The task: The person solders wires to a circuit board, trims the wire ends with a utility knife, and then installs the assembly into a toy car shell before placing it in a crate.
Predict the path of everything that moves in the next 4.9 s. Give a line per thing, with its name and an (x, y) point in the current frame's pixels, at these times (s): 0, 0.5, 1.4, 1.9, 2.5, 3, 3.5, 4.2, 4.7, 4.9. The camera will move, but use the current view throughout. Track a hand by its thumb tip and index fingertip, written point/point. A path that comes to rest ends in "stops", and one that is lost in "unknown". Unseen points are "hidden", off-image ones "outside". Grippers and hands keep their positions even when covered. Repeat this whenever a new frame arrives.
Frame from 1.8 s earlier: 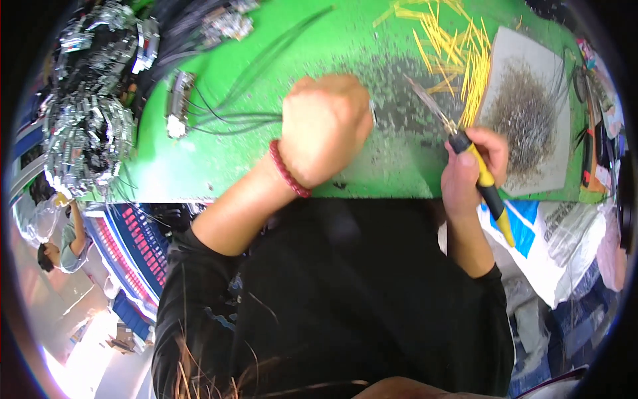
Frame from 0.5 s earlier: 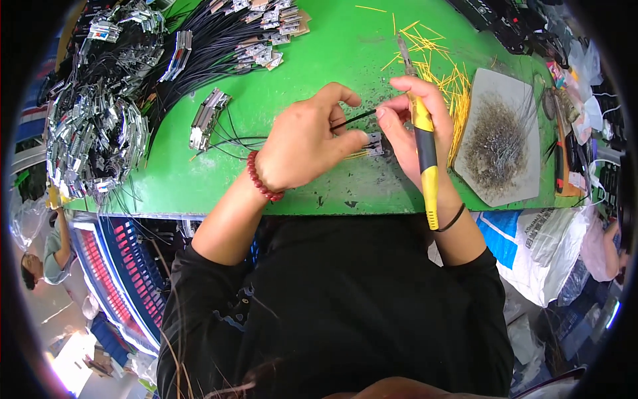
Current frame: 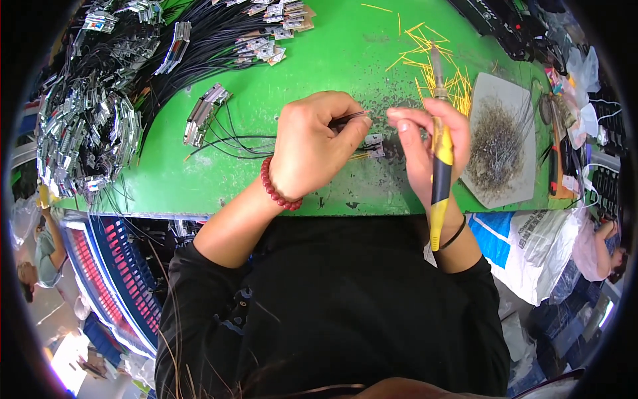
yellow and black soldering iron: (442, 148) (437, 146) (394, 163) (391, 166) (454, 167) (525, 220) (524, 213) (487, 205) (447, 194) (444, 193)
black wire assembly with circuit board and chrome lights: (267, 146) (270, 147) (264, 150) (261, 145) (292, 133) (299, 134) (301, 134) (298, 134) stops
left hand: (362, 123)/(356, 122) (365, 138)/(362, 135) (353, 144)/(345, 139) (350, 146)/(343, 146) (362, 149)/(364, 146) (352, 149)/(354, 146) (352, 147)/(355, 145) (365, 150)/(365, 147) stops
right hand: (399, 123)/(420, 99) (394, 124)/(407, 97) (387, 156)/(365, 147) (382, 165)/(365, 154) (428, 149)/(433, 122) (523, 201)/(525, 196) (521, 195)/(521, 194) (485, 200)/(485, 193) (427, 183)/(435, 175) (422, 181)/(432, 172)

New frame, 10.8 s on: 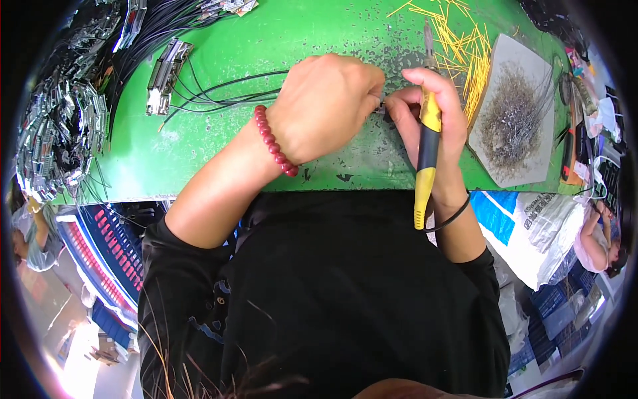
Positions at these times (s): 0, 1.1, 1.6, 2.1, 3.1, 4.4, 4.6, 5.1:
yellow and black soldering iron: (430, 125) (424, 129) (465, 166) (456, 168) (460, 167) stops
left hand: (367, 99)/(362, 95) (361, 102)/(357, 98) (361, 101)/(351, 100) stops
right hand: (393, 100)/(408, 74) (395, 108)/(405, 80) (462, 154)/(442, 122) (431, 152)/(443, 142) (440, 153)/(450, 143) (437, 151)/(448, 142) (433, 146)/(444, 138) (438, 149)/(448, 138)

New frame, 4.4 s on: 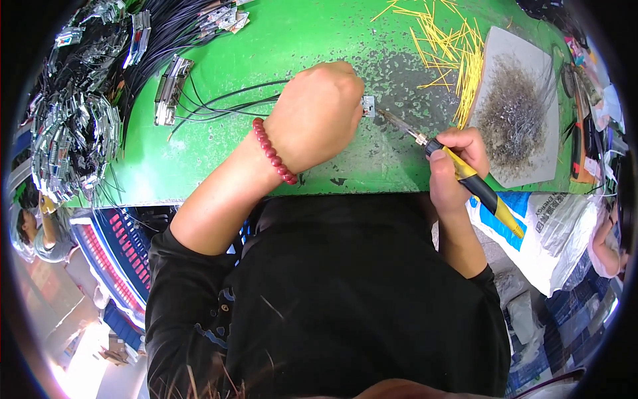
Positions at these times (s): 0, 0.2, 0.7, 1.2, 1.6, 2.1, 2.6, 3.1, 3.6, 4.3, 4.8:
yellow and black soldering iron: (455, 164) (453, 159) (456, 161) (446, 167) (537, 54) outside (442, 116) (408, 63) (421, 111) (427, 131) (425, 124)
black wire assembly with circuit board and chrome lights: (265, 100) (265, 98) (264, 101) (251, 101) (243, 103) (237, 105) stops
black toy car shell: hidden hidden hidden outside outside hidden (421, 26) outside outside stops
left hand: (351, 99)/(345, 102) (351, 99)/(345, 101) (348, 102)/(343, 103) (349, 104)/(343, 105) (340, 111)/(336, 100) (281, 86)/(275, 75) outside (332, 66)/(328, 62) (354, 94)/(351, 88) (353, 89)/(347, 87) (346, 90)/(341, 88)
right hand: (430, 150)/(442, 141) (425, 146)/(437, 137) (431, 148)/(442, 137) (414, 147)/(419, 121) (514, 23)/(510, 8) outside (436, 115)/(419, 100) (408, 61)/(389, 51) (378, 89)/(399, 64) (387, 98)/(409, 76) (384, 100)/(400, 75)

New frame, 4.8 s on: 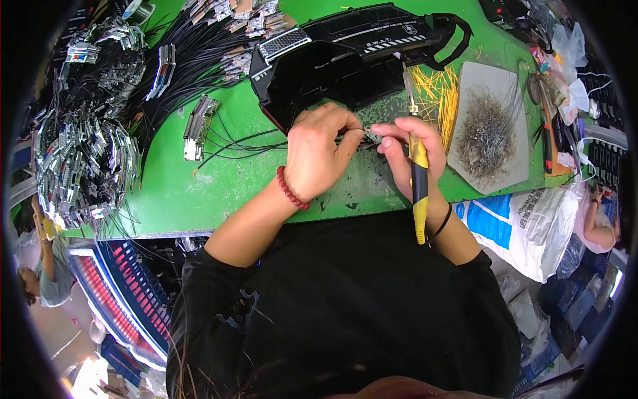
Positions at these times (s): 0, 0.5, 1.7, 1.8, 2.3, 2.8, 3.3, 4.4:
yellow and black soldering iron: (418, 155) (417, 154) (407, 149) (415, 150) (413, 160) (414, 161) (406, 145) (396, 145)
right hand: (385, 138)/(398, 118) (385, 143)/(398, 121) (375, 144)/(385, 118) (381, 144)/(393, 119) (380, 150)/(391, 126) (382, 148)/(390, 129) (373, 136)/(380, 112) (378, 146)/(380, 114)

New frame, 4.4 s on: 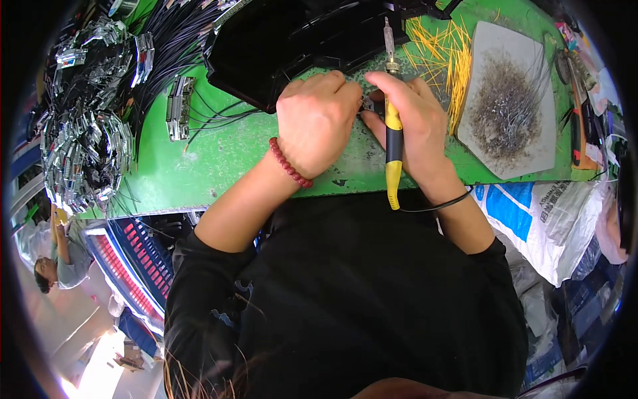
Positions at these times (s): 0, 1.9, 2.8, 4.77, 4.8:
yellow and black soldering iron: (393, 115) (546, 185) (450, 145) stops
right hand: (373, 115)/(370, 78) (541, 168)/(543, 164) (424, 133)/(435, 122) (417, 132)/(430, 123) (419, 134)/(433, 125)

